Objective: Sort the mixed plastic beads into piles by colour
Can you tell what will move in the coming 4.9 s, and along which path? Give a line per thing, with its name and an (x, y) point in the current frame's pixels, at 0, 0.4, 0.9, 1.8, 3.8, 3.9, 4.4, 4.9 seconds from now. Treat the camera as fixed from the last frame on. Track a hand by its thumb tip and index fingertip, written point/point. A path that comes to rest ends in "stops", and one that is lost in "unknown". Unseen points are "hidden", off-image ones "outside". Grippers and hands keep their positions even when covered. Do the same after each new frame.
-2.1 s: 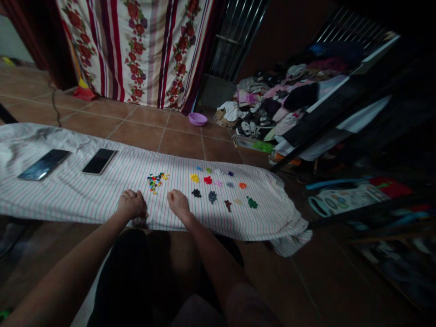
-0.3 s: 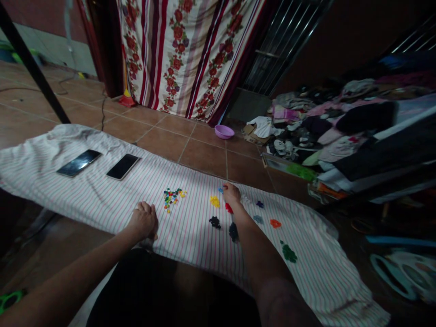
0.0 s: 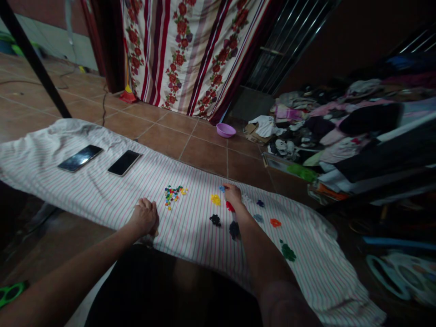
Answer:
orange bead: hidden hidden hidden (179, 198) (238, 202) (237, 202) (253, 208) (275, 222)
left hand: (156, 229)/(153, 203) (156, 232)/(153, 202) (156, 234)/(152, 203) (156, 235)/(151, 201) (154, 227)/(150, 203) (153, 227)/(151, 204) (155, 227)/(153, 211) (155, 229)/(154, 213)
right hand: (227, 190)/(222, 186) (227, 187)/(222, 183) (192, 192)/(187, 191) (180, 203)/(178, 202) (240, 206)/(236, 202) (240, 205)/(236, 201) (257, 212)/(251, 207) (281, 227)/(273, 222)

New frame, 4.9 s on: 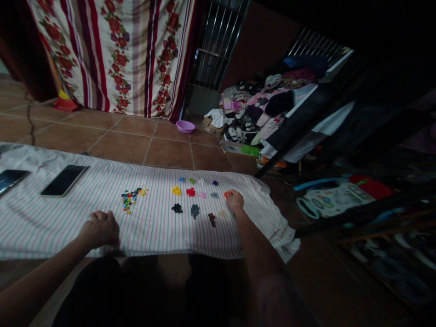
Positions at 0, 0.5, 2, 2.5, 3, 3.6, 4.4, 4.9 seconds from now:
white bead: hidden hidden hidden hidden hidden (146, 191) (164, 187) (196, 182)
left hand: (114, 236)/(112, 221) (113, 234)/(110, 217) (113, 239)/(107, 212) stops
right hand: (230, 196)/(225, 195) (232, 195)/(228, 195) (172, 187)/(167, 186) (148, 194)/(143, 193) (147, 193)/(143, 191) (147, 193)/(145, 192) (164, 190)/(162, 188) (197, 183)/(196, 181)

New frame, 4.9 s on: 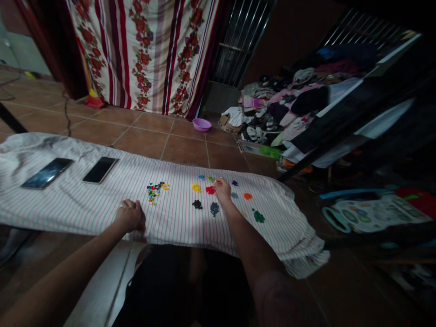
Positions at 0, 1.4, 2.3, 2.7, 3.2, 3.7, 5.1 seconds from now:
white bead: (215, 182) (224, 181) hidden hidden hidden hidden hidden
dark green bead: hidden hidden hidden hidden hidden (162, 182) (218, 199)
right hand: (217, 183)/(215, 180) (228, 182)/(224, 180) (193, 180)/(189, 180) (167, 184)/(163, 184) (165, 182)/(162, 182) (164, 182)/(163, 182) (219, 206)/(216, 198)

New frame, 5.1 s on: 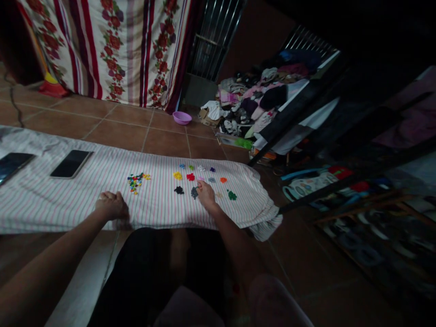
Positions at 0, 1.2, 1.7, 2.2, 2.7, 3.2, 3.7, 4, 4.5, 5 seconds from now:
dark green bead: (198, 183) (237, 196) (236, 196) hidden hidden hidden hidden hidden hidden hidden
right hand: (199, 189)/(196, 183) (240, 198)/(237, 195) (240, 200)/(235, 195) (239, 208)/(235, 205) (222, 203)/(220, 198) (166, 197)/(161, 196) (141, 187)/(138, 182) stops

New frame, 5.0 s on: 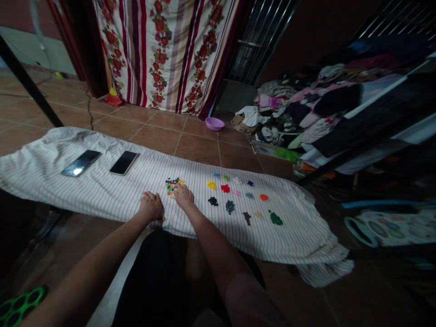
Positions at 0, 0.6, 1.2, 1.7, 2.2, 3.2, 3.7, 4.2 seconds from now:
white bead: hidden (180, 189) (192, 203) (224, 199) (242, 183) hidden hidden hidden
right hand: (174, 191)/(174, 189) (182, 191)/(181, 189) (192, 208)/(190, 205) (224, 202)/(222, 200) (244, 185)/(241, 184) (230, 180)/(226, 178) (181, 189)/(177, 186) (173, 191)/(172, 190)

